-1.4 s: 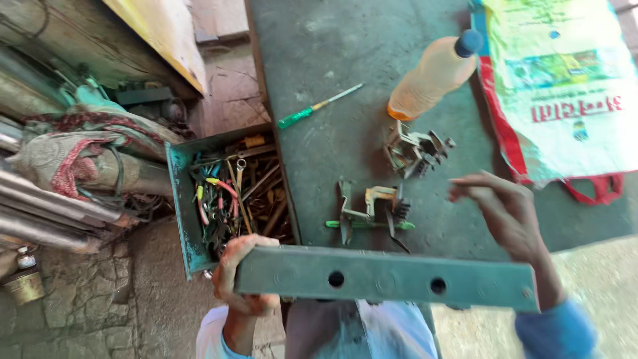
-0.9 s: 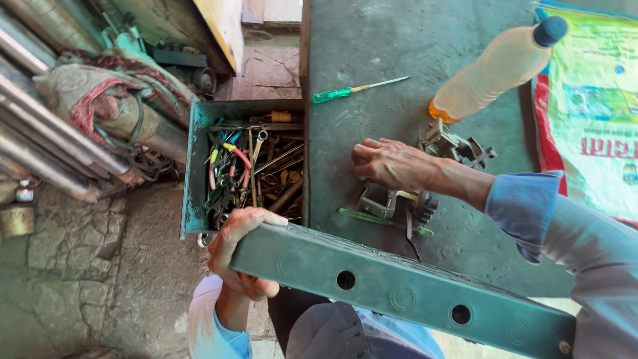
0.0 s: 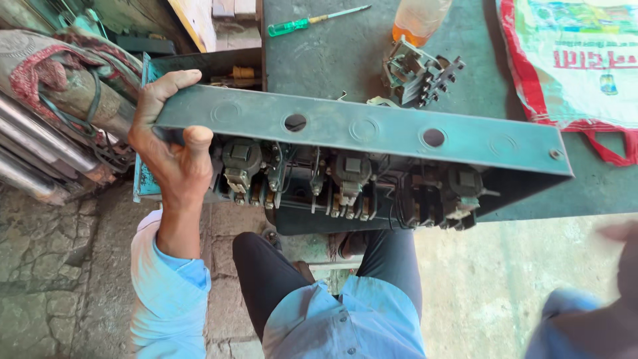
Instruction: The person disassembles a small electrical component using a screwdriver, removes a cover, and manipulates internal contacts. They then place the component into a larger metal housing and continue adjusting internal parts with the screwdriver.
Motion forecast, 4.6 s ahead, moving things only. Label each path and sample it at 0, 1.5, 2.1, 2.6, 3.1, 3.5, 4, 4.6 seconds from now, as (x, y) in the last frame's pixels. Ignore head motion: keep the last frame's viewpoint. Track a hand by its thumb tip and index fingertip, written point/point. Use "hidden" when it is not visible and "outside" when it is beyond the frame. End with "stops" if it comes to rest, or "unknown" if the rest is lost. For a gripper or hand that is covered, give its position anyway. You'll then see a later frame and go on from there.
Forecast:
long grey-green metal switch housing: (359, 155) (363, 164) (369, 153) (355, 127) (359, 137) (353, 150) (355, 151) (341, 137)
flat dark metal file: hidden (513, 238) (509, 212) (479, 184) (492, 192) (506, 211) (528, 212) (468, 146)
left hand: (202, 137)/(193, 85) (321, 182)/(274, 104) (415, 169)/(368, 104) (400, 152)/(377, 79) (406, 161)/(385, 85) (355, 121)/(375, 88) (361, 121)/(373, 90) (356, 120)/(362, 81)
right hand: (604, 218)/(619, 209) (483, 202)/(490, 199) (479, 200)/(487, 197) (478, 197)/(488, 196) (490, 198)/(495, 199) (486, 204)/(491, 200) (487, 219)/(513, 205) (454, 204)/(462, 170)

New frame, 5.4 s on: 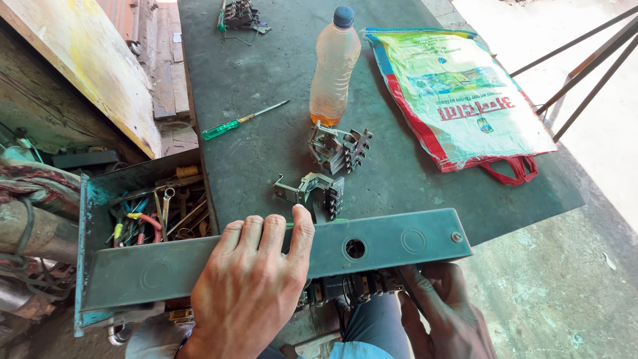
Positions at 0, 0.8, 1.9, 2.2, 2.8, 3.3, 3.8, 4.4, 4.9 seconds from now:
long grey-green metal switch housing: (279, 266) (279, 273) (280, 275) (280, 279) (281, 276) (280, 278) (282, 273) (288, 274) (294, 285)
flat dark metal file: hidden hidden (398, 274) (399, 273) (396, 273) (394, 273) (419, 279) hidden hidden
left hand: (292, 246)/(295, 208) (353, 274)/(355, 209) (366, 267)/(377, 209) (377, 272)/(378, 211) (379, 273)/(378, 212) (376, 274)/(379, 211) (359, 258)/(379, 208) (382, 272)/(382, 209) (373, 276)/(387, 216)
right hand: (409, 301)/(401, 258) (391, 295)/(394, 258) (396, 303)/(391, 261) (395, 302)/(393, 257) (379, 292)/(389, 259) (385, 295)/(388, 241) (428, 307)/(429, 278) (395, 301)/(396, 263) (398, 300)/(394, 260)

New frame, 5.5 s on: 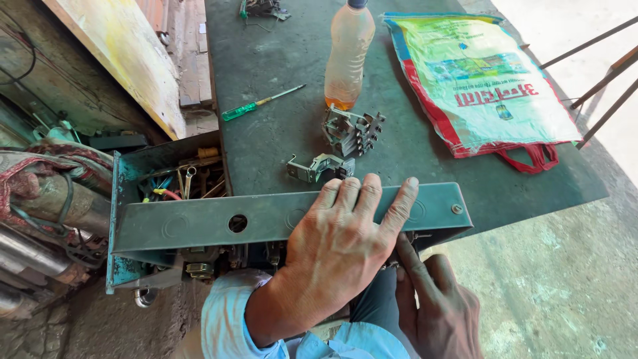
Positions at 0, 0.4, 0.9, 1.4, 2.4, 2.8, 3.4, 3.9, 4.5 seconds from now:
left hand: (385, 223)/(409, 175) (385, 219)/(410, 170) (382, 218)/(408, 171) (383, 217)/(408, 172) (378, 219)/(405, 174) stops
right hand: (401, 263)/(399, 228) (396, 266)/(397, 233) (401, 270)/(402, 228) (394, 262)/(397, 233) (390, 265)/(393, 238) (391, 262)/(394, 233) (458, 285)/(457, 262) (399, 270)/(402, 235) (400, 268)/(401, 231)

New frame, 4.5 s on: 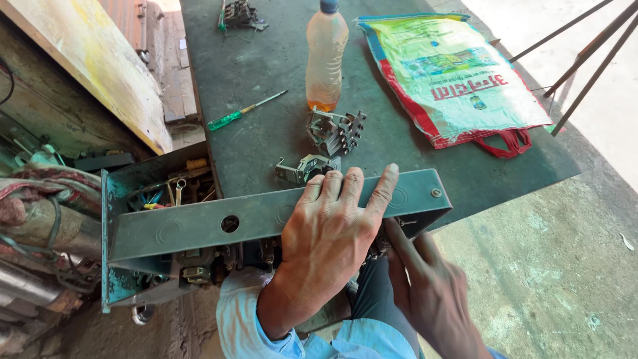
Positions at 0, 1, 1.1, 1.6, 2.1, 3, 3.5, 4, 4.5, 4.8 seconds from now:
right hand: (392, 261)/(389, 225) (394, 266)/(394, 228) (383, 269)/(390, 226) (386, 263)/(387, 223) (398, 266)/(395, 224) (390, 268)/(393, 234) (396, 272)/(396, 231) (393, 263)/(393, 228) (383, 256)/(383, 229) (383, 246)/(383, 222)

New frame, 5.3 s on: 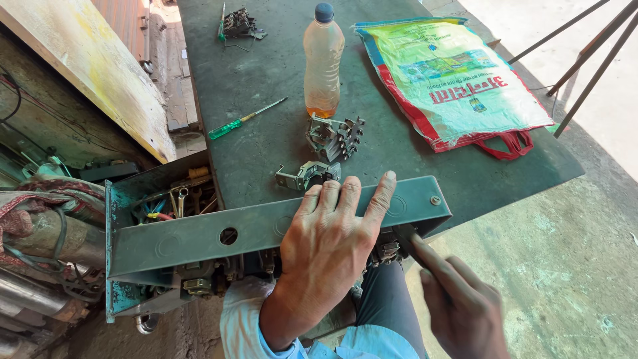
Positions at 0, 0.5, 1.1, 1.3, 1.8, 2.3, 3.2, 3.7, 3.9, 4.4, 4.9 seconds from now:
flat dark metal file: (407, 237) hidden hidden hidden (395, 244) hidden hidden hidden hidden hidden hidden
left hand: (366, 217)/(387, 171) (364, 221)/(387, 175) (363, 219)/(385, 175) (361, 216)/(385, 174) (365, 220)/(387, 176) (364, 219)/(387, 174) (370, 224)/(383, 177) (373, 239)/(379, 195) (368, 240)/(377, 195) (372, 240)/(380, 194) (372, 237)/(382, 195)
right hand: (424, 270)/(417, 238) (389, 264)/(388, 238) (390, 270)/(389, 234) (384, 260)/(381, 238) (388, 272)/(386, 232) (381, 260)/(378, 233) (382, 257)/(383, 237) (389, 272)/(386, 232) (385, 265)/(383, 234) (385, 268)/(388, 229) (393, 273)/(392, 240)

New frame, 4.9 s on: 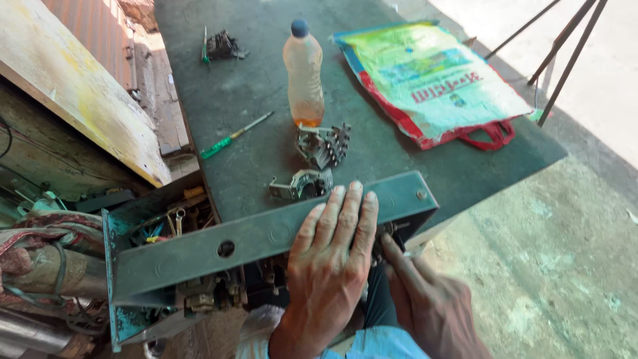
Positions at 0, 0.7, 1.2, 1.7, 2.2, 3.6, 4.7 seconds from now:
flat dark metal file: hidden (388, 234) (425, 243) (386, 233) (387, 230) hidden (430, 237)
right hand: (390, 266)/(385, 233) (391, 266)/(385, 229) (450, 281)/(442, 255) (381, 271)/(375, 226) (391, 266)/(385, 229) (393, 257)/(381, 221) (451, 234)/(411, 230)

